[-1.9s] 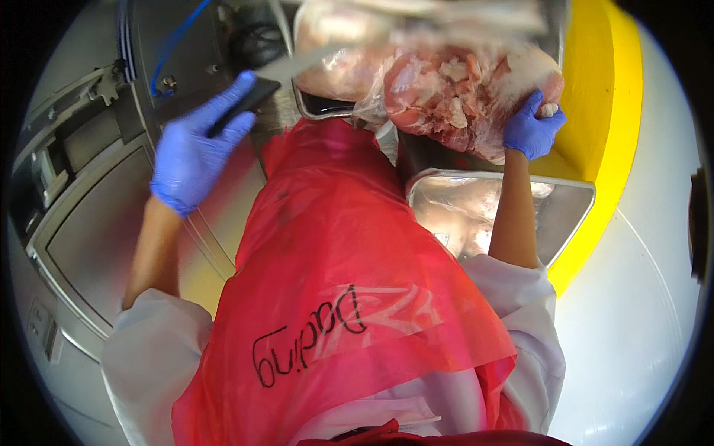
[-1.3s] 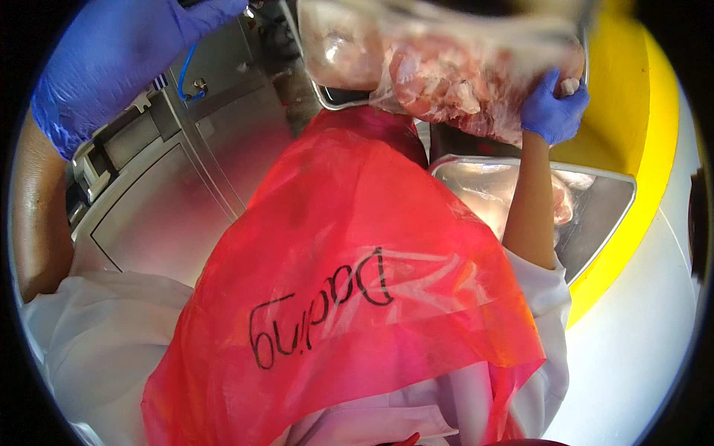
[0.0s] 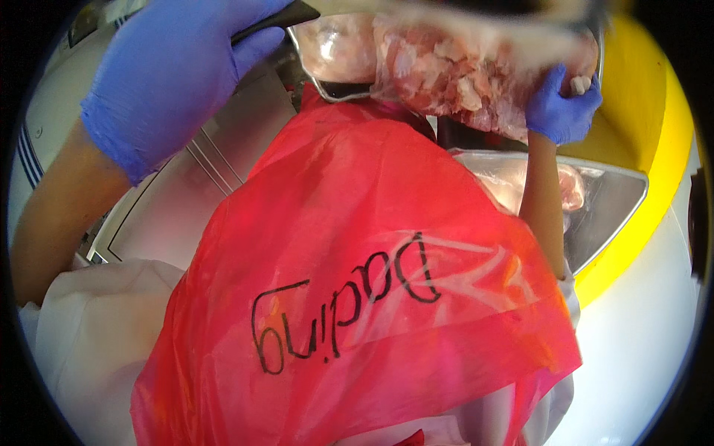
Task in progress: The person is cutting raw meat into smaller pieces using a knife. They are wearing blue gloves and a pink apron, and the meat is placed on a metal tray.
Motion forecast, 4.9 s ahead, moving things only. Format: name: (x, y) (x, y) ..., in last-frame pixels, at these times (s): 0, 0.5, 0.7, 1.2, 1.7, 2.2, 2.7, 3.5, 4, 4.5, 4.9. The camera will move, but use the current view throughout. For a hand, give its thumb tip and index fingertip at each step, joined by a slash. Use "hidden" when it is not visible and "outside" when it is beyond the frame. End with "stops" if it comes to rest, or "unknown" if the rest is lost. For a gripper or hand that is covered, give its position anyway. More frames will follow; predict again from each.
black-handled butcher knife: (316, 11) (307, 50) (318, 59) (346, 49) (228, 45) (241, 32) (304, 16) (462, 63) hidden hidden hidden
large cut of raw meat: (482, 72) (464, 72) (459, 67) (457, 69) (450, 58) (454, 70) (466, 76) (498, 104) (479, 98) (506, 82) (503, 91)
left hand: (249, 39)/outside (285, 88)/(284, 50) (302, 90)/(296, 58) (331, 74)/(323, 50) (206, 68)/(201, 26) (206, 54)/(215, 9) (246, 13)/outside unknown
right hand: (555, 61)/(589, 76) (560, 63)/(591, 85) (563, 66)/(591, 91) (573, 71)/(596, 99) (574, 64)/(596, 87) (566, 61)/(595, 80) (563, 61)/(594, 83) (553, 71)/(567, 74) (557, 73)/(567, 78) (564, 62)/(572, 73) (560, 64)/(577, 73)

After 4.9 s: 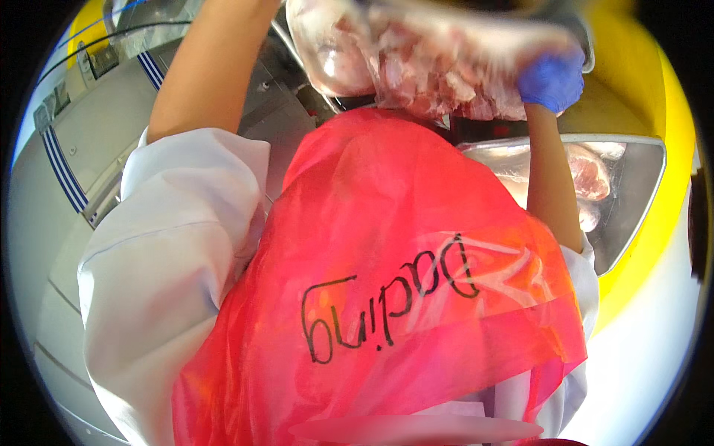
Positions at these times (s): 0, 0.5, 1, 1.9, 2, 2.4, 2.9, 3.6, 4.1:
black-handled butcher knife: hidden (225, 125) (192, 139) (218, 119) (221, 117) (232, 109) (259, 93) (353, 67) (362, 71)
large cut of raw meat: (469, 67) (353, 123) (234, 154) (230, 128) (253, 119) (288, 132) (259, 147) (474, 74) (468, 106)
right hand: (545, 40)/(565, 45) (519, 47)/(542, 35) (403, 39)/(400, 24) (437, 26)/(423, 19) (435, 12)/(427, 5) (417, 1)/outside outside (555, 5)/outside outside

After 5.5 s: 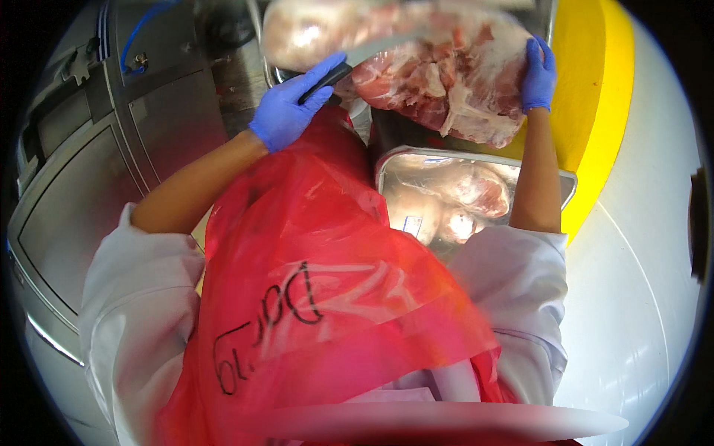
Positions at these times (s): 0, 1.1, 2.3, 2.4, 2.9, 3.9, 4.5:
black-handled butcher knife: (357, 59) (330, 32) (338, 56) (339, 57) (367, 25) (211, 78) (249, 79)
large cut of raw meat: (452, 76) (451, 67) (453, 77) (453, 77) (450, 79) (448, 65) (437, 62)
left hand: (330, 90)/(339, 55) (270, 23)/(278, 2) (323, 91)/(321, 54) (325, 92)/(322, 56) (330, 42)/(341, 18) (192, 108)/(201, 79) (221, 123)/(228, 81)
right hand: (530, 40)/(531, 36) (532, 40)/(534, 37) (533, 51)/(543, 53) (534, 52)/(543, 53) (534, 48)/(536, 48) (417, 18)/(412, 11) (446, 47)/(427, 37)

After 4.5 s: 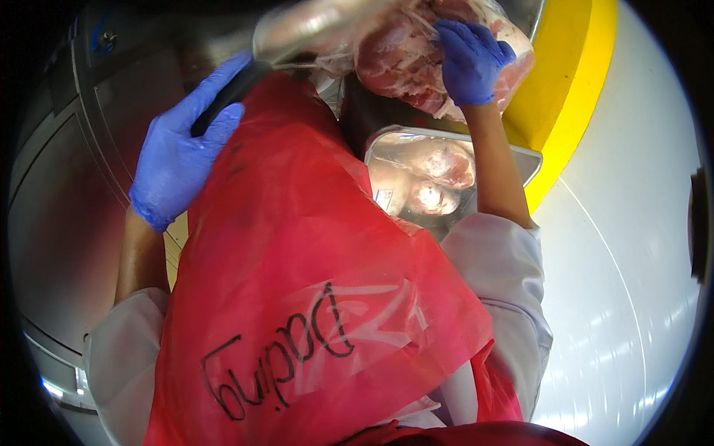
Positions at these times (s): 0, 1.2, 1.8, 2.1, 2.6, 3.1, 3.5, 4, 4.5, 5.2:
black-handled butcher knife: (274, 57) hidden (360, 22) (353, 21) (347, 14) (332, 40) (324, 0) (352, 0) (455, 9) (364, 29)
large cut of raw meat: (442, 56) (453, 70) (441, 68) (445, 70) (445, 62) (441, 66) (442, 68) (443, 61) stops
left hand: (239, 105)/(246, 57) (427, 9)/outside (317, 47)/(346, 14) (315, 43)/(339, 13) (296, 28)/(322, 4) (276, 60)/(296, 31) (273, 4)/outside outside outside (335, 65)/(356, 31)
right hand: (452, 43)/(437, 32) (414, 61)/(418, 44) (498, 56)/(531, 59) (504, 57)/(534, 55) (505, 57)/(533, 58) (504, 55)/(533, 55) (505, 55)/(532, 55) (502, 54)/(530, 56) (505, 58)/(537, 65) (495, 55)/(535, 66)

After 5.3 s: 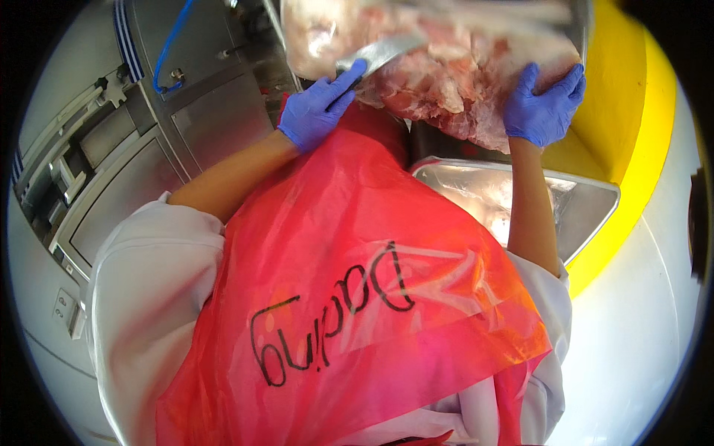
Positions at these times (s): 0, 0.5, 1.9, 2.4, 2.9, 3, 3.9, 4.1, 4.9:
black-handled butcher knife: (370, 59) (362, 74) (332, 60) (362, 53) (364, 67) (368, 69) hidden hidden (312, 34)
left hand: (350, 96)/(362, 65) (348, 94)/(360, 60) (277, 75)/(292, 34) (311, 77)/(335, 41) (339, 100)/(352, 64) (348, 101)/(357, 67) outside outside (241, 35)/(258, 3)
right hand: (529, 61)/(581, 66) (533, 60)/(577, 67) (523, 55)/(577, 61) (526, 62)/(575, 65) (529, 58)/(581, 67) (530, 57)/(582, 66) (533, 56)/(581, 62) (534, 58)/(582, 65) (548, 69)/(589, 78)

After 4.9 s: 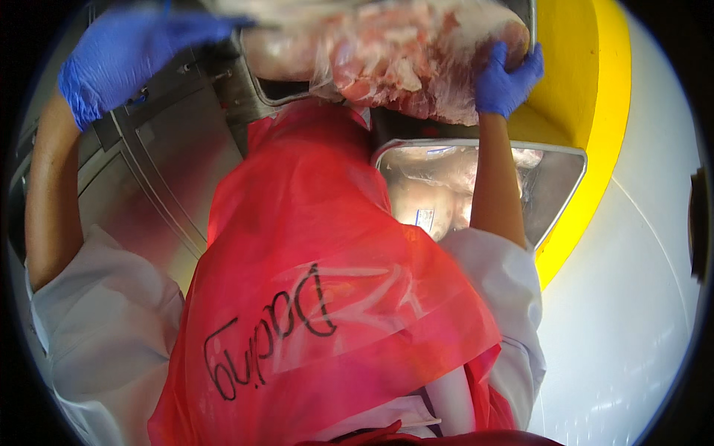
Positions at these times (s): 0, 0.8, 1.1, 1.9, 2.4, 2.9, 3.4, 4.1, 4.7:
black-handled butcher knife: (273, 22) outside (323, 21) (324, 82) (345, 86) (336, 63) (339, 64) (351, 81) (288, 86)
large cut of raw meat: (430, 59) (424, 68) (425, 65) (427, 64) (433, 65) (434, 61) (435, 59) (441, 52) (410, 67)
left hand: (208, 23)/outside outside (283, 56)/(297, 16) (309, 126)/(312, 86) (334, 126)/(333, 91) (322, 97)/(324, 68) (330, 92)/(322, 61) (344, 119)/(337, 85) (290, 119)/(272, 87)
right hand: (499, 42)/(540, 47) (503, 80)/(509, 80) (500, 74)/(513, 80) (498, 67)/(510, 74) (498, 63)/(508, 74) (500, 65)/(506, 72) (508, 69)/(509, 73) (516, 69)/(523, 73) (407, 34)/(408, 10)

